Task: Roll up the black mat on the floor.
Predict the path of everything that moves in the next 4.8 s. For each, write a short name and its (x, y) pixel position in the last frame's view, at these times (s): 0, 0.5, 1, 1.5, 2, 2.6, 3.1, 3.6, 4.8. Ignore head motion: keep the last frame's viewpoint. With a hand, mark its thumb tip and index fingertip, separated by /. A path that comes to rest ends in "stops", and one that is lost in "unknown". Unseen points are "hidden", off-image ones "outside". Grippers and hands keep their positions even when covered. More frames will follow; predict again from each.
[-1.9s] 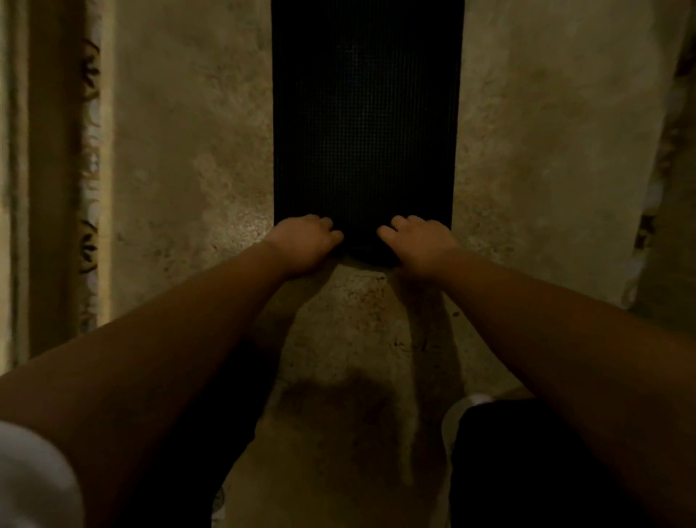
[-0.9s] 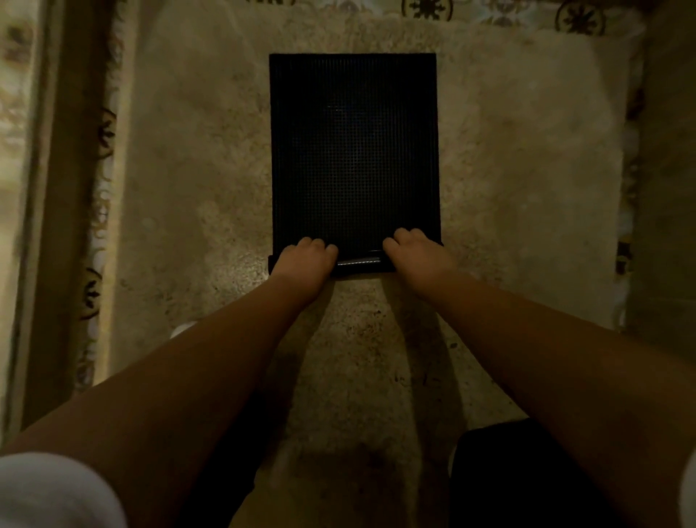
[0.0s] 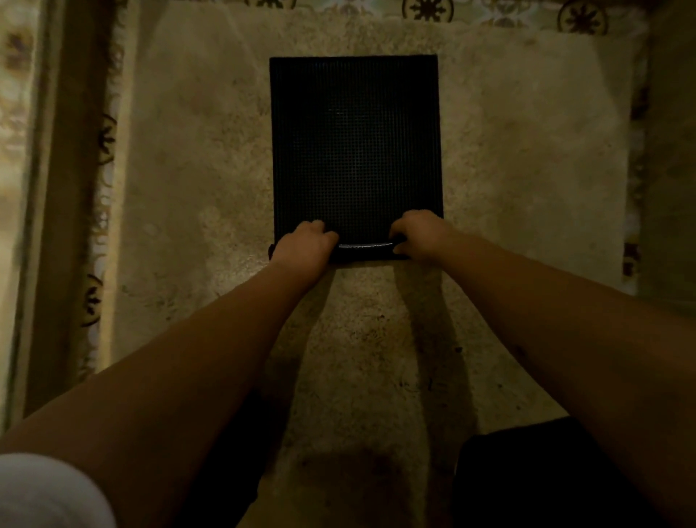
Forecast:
left hand: (317, 250)/(327, 237) (316, 263)/(331, 236) (316, 248)/(326, 224) (318, 236)/(319, 232) (314, 236)/(325, 218) (323, 226)/(330, 209) (334, 232)/(330, 214) (330, 221)/(338, 201) (332, 212)/(335, 188)
right hand: (397, 248)/(390, 234) (406, 247)/(395, 233) (410, 234)/(403, 226) (397, 240)/(395, 219) (408, 233)/(395, 212) (401, 234)/(397, 202) (401, 233)/(405, 208) (398, 219)/(396, 201) (411, 210)/(409, 188)

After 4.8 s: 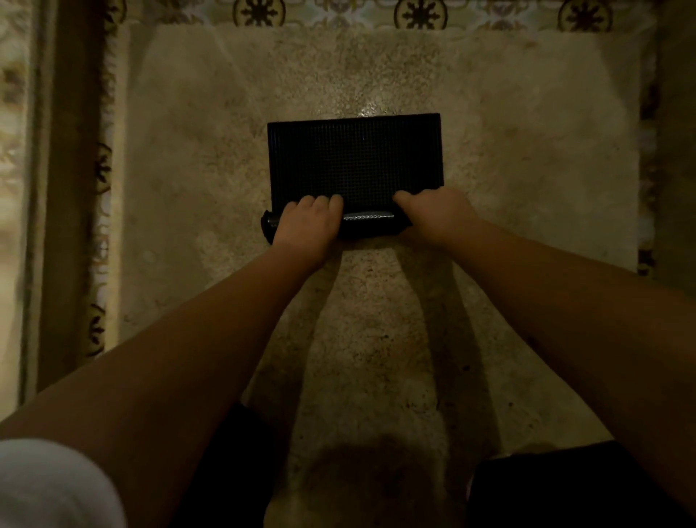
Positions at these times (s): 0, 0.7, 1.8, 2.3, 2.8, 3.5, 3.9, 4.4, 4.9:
black rubber mat: (356, 180) (357, 182) (356, 167) (356, 164) (365, 211) (364, 201) (360, 191) (359, 184) (355, 174)
left hand: (328, 233)/(331, 209) (336, 219)/(331, 202) (326, 201)/(320, 166) (307, 189)/(316, 155) (317, 235)/(314, 198) (312, 211)/(304, 191) (290, 217)/(301, 171) (285, 203)/(302, 158) (291, 202)/(293, 157)
right hand: (410, 227)/(407, 204) (402, 229)/(408, 196) (413, 199)/(411, 156) (414, 188)/(417, 164) (415, 236)/(413, 197) (423, 215)/(422, 183) (429, 206)/(424, 170) (432, 191)/(423, 149) (420, 185)/(423, 152)

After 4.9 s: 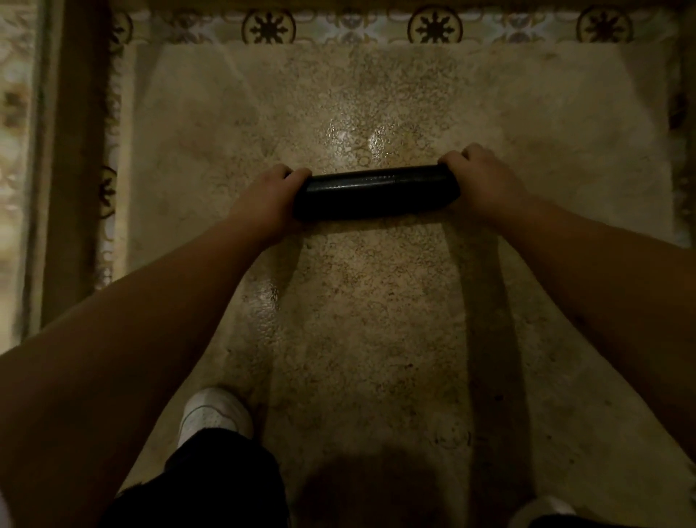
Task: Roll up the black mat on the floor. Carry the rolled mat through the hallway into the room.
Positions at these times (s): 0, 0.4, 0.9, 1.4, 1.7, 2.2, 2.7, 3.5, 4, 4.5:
black rubber mat: (374, 193) (401, 149) outside hidden hidden hidden hidden hidden hidden hidden
left hand: (307, 223)/(309, 177) (300, 157)/(296, 112) outside unknown
right hand: (442, 203)/(445, 168) (499, 164)/(503, 132) outside unknown

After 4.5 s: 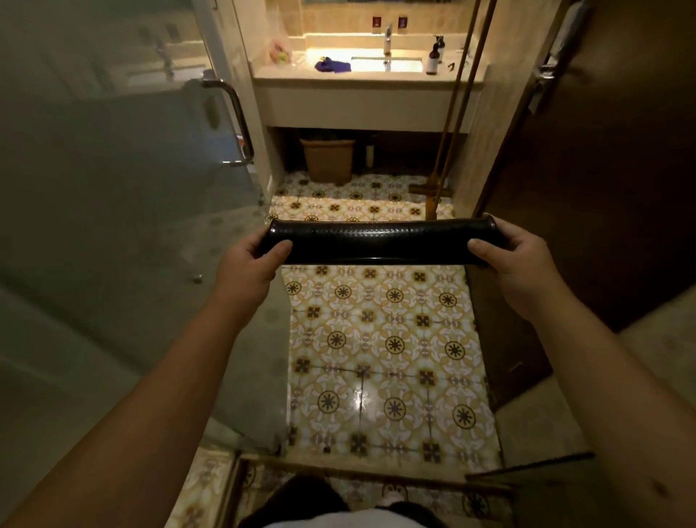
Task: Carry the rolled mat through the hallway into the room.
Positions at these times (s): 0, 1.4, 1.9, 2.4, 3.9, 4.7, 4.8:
black rubber mat: (381, 242) (342, 114) (286, 95) (242, 91) (141, 78) (169, 75) (175, 80)
left hand: (285, 242)/(287, 225) (300, 120)/(304, 117) (251, 108)/(253, 108) (215, 104)/(209, 102) (112, 83)/(109, 85) (143, 75)/(144, 71) (149, 78)/(150, 75)
right hand: (468, 243)/(470, 217) (375, 103)/(372, 98) (312, 84)/(308, 73) (263, 80)/(259, 79) (164, 73)/(162, 72) (196, 79)/(195, 75) (200, 83)/(205, 84)

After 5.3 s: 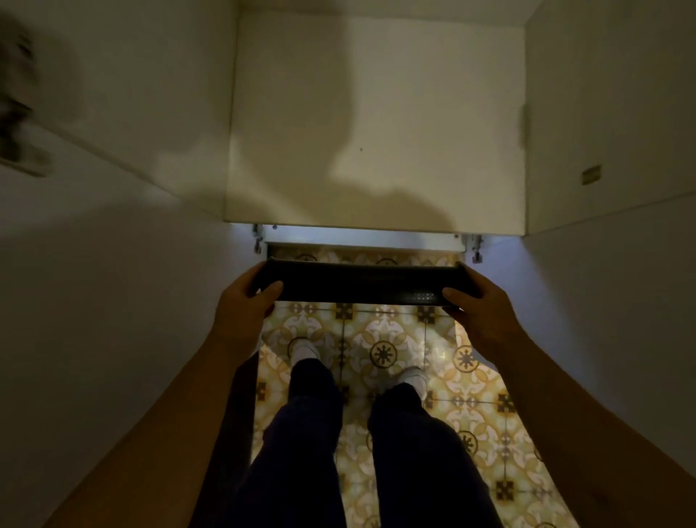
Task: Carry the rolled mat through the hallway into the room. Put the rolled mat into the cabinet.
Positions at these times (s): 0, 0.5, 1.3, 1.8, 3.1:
black rubber mat: (364, 283) (336, 245) (298, 211) (289, 204) (283, 199)
left hand: (276, 282)/(273, 260) (293, 264)/(283, 248) (294, 245)/(276, 244) (292, 239)/(273, 235) (297, 244)/(269, 235)
right hand: (444, 291)/(455, 264) (380, 234)/(378, 223) (293, 223)/(299, 219) (287, 218)/(296, 205) (295, 227)/(297, 205)

